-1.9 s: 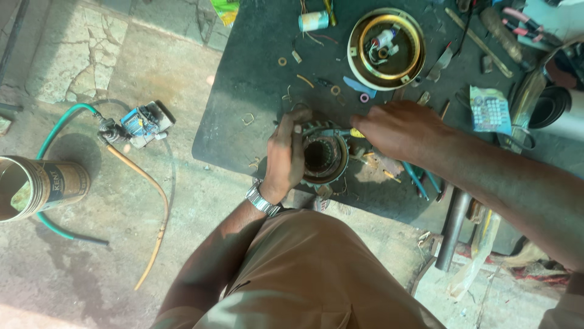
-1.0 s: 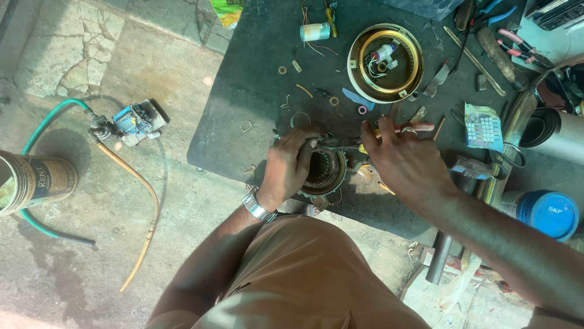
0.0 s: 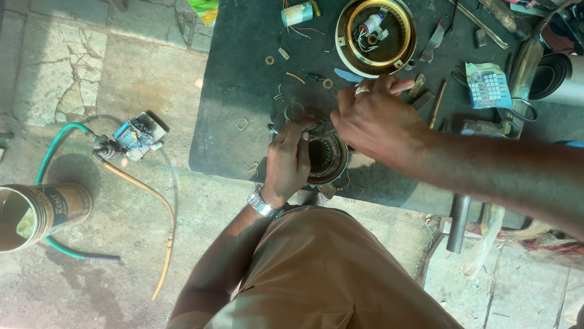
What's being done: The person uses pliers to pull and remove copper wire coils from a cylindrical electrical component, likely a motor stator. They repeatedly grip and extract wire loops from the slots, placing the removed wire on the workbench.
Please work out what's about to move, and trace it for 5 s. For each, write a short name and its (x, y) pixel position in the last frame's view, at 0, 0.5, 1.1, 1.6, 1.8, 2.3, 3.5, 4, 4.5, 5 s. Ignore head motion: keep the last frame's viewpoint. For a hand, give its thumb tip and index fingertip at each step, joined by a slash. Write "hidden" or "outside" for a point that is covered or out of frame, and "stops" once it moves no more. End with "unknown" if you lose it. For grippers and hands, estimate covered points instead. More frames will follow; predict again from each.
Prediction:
red and yellow handled pliers: (351, 114) (367, 129) (369, 130) (365, 150) (359, 159) (354, 174) (381, 160) (435, 132) (398, 111) (383, 86)
cylindrical motor stator in finned housing: (323, 157) (322, 157) (325, 155) (323, 154) (321, 153) (326, 157) (327, 146) (335, 156) (339, 160) (340, 157)
left hand: (302, 134)/(313, 123) (300, 140)/(313, 123) (301, 140)/(315, 120) (304, 131)/(312, 118) (308, 129)/(315, 116) (313, 131)/(320, 120) (311, 176)/(281, 168) (321, 179)/(292, 188) (345, 204)/(324, 213) (375, 237)/(373, 221)
right hand: (366, 126)/(368, 102) (378, 149)/(361, 130) (376, 147)/(365, 131) (374, 165)/(366, 151) (361, 182)/(367, 183) (364, 191)/(360, 183) (369, 176)/(367, 158) (416, 143)/(428, 114) (382, 124)/(384, 110) (378, 100)/(378, 82)

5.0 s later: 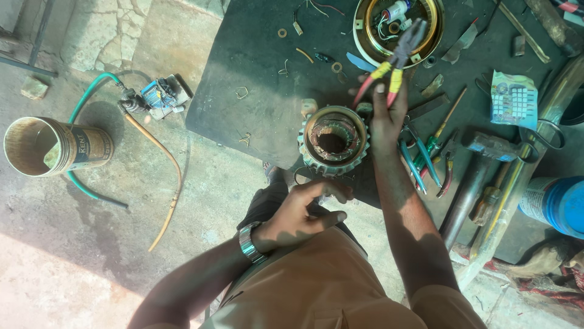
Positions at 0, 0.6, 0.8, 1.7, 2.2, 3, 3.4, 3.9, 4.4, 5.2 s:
red and yellow handled pliers: (391, 70) (399, 167) (378, 179) (346, 157) (328, 153) (353, 197) (359, 209) (371, 207) (360, 162) (369, 192)
cylindrical motor stator in finned housing: (334, 139) (328, 131) (321, 129) (321, 126) (329, 131) (331, 143) (330, 139) (337, 140) (342, 138) (347, 146)
left hand: (343, 218)/(344, 201) (301, 158)/(309, 143) (292, 159)/(299, 143) (294, 160)/(300, 129) (303, 161)/(311, 124) (356, 115)/(354, 107) (351, 116)/(348, 112) (358, 113)/(349, 111) (364, 113)/(352, 107) (363, 119)/(355, 115)
right hand: (382, 84)/(386, 66) (389, 175)/(389, 163) (371, 188)/(386, 169) (363, 186)/(344, 149) (331, 184)/(328, 138) (373, 233)/(373, 214) (351, 222)/(355, 205) (375, 225)/(384, 187) (373, 179)/(364, 137) (368, 218)/(379, 198)

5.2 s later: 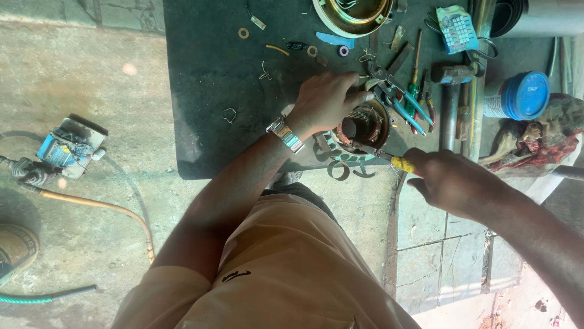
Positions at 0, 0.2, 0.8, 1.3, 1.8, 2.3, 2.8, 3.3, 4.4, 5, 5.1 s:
red and yellow handled pliers: (398, 163) (398, 165) (394, 173) (398, 155) (375, 163) (381, 155) (379, 158) (376, 179) (399, 135) (391, 135) (395, 143)
cylindrical motor stator in finned housing: (359, 128) (357, 130) (361, 120) (353, 115) (353, 113) (356, 110) (354, 110) (350, 111) (354, 107) stops
left hand: (369, 98)/(352, 93) (367, 99)/(356, 91) (368, 88)/(352, 85) (365, 82)/(341, 85) (363, 81)/(343, 81) (363, 81)/(342, 82) (361, 79)/(340, 81) (358, 79)/(335, 84) (361, 73)/(339, 73) stops
right hand: (411, 187)/(407, 164) (399, 186)/(394, 161) (381, 184)/(376, 177) (394, 162)/(381, 159) (395, 172)/(370, 168) (396, 158)/(381, 153) (396, 190)/(375, 171) (374, 188)/(353, 184) (414, 148)/(399, 112) (420, 141)/(402, 125) (409, 153)/(399, 132)

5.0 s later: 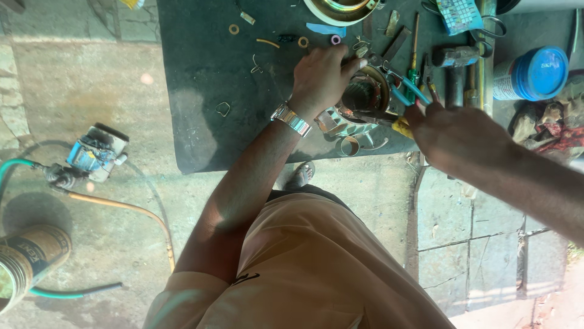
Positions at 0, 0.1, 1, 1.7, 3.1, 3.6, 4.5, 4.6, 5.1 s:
red and yellow handled pliers: (399, 123) (404, 132) (430, 133) (387, 134) (385, 118) (383, 114) (369, 106) stops
cylindrical motor stator in finned housing: (360, 97) (363, 97) (346, 102) (364, 91) (368, 95) (354, 98) (356, 97) (351, 99) (360, 97)
left hand: (364, 63)/(345, 68) (366, 63)/(347, 66) (351, 66)/(335, 65) (347, 135)/(353, 112) (354, 108)/(358, 95) (343, 114)/(348, 106) (343, 113)/(347, 112) (336, 114)/(340, 113) (346, 113)/(349, 115)
right hand: (430, 127)/(410, 112) (420, 141)/(408, 120) (419, 142)/(413, 137) (382, 142)/(380, 126) (378, 126)/(372, 130) (379, 120)/(371, 124) (367, 112)/(359, 112) stops

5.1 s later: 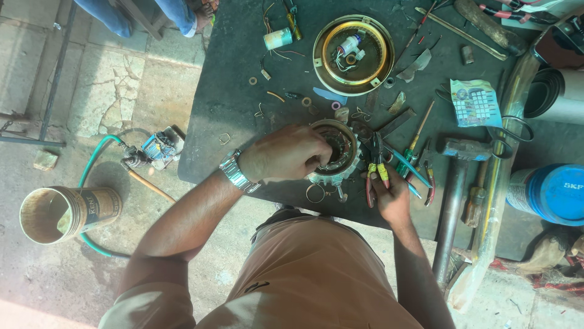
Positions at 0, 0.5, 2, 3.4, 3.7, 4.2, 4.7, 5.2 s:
red and yellow handled pliers: (378, 169) (380, 168) (377, 170) (374, 158) (382, 159) (387, 161) (392, 162) (388, 159)
cylindrical motor stator in finned housing: (333, 151) (334, 148) (333, 147) (334, 147) (341, 143) (345, 148) stops
left hand: (317, 162)/(318, 164) (318, 169)/(318, 165) (312, 168)/(318, 168) (311, 171)/(323, 171) (330, 173)/(346, 169) (351, 165)/(360, 159) (339, 178)/(338, 169) (332, 180)/(343, 173)
right hand: (374, 173)/(369, 171) (376, 172)/(368, 172) (374, 174)/(368, 172) (356, 163)/(364, 153) (363, 162)/(372, 147) (369, 165)/(376, 162) (377, 168)/(381, 162) (375, 165)/(378, 158)

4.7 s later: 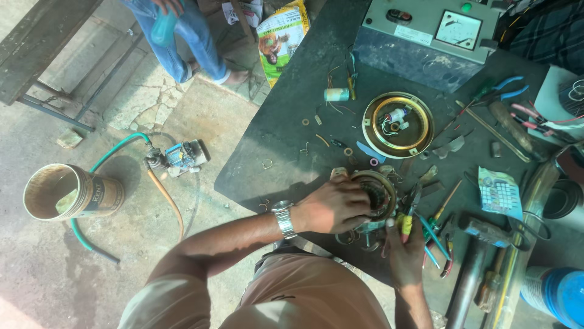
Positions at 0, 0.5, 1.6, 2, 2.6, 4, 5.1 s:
red and yellow handled pliers: (406, 220) (401, 217) (410, 251) (421, 232) (410, 210) (398, 226) (412, 239)
left hand: (363, 222)/(364, 214) (356, 222)/(368, 219) (355, 224)/(359, 209) (358, 211)/(360, 206) (354, 209)/(356, 202) (369, 178)/(371, 158) (380, 173)/(377, 162)
right hand: (392, 223)/(396, 219) (388, 220)/(391, 214) (408, 263)/(412, 232) (429, 252)/(415, 213) (425, 225)/(406, 200) (417, 244)/(414, 228) (402, 240)/(392, 234)

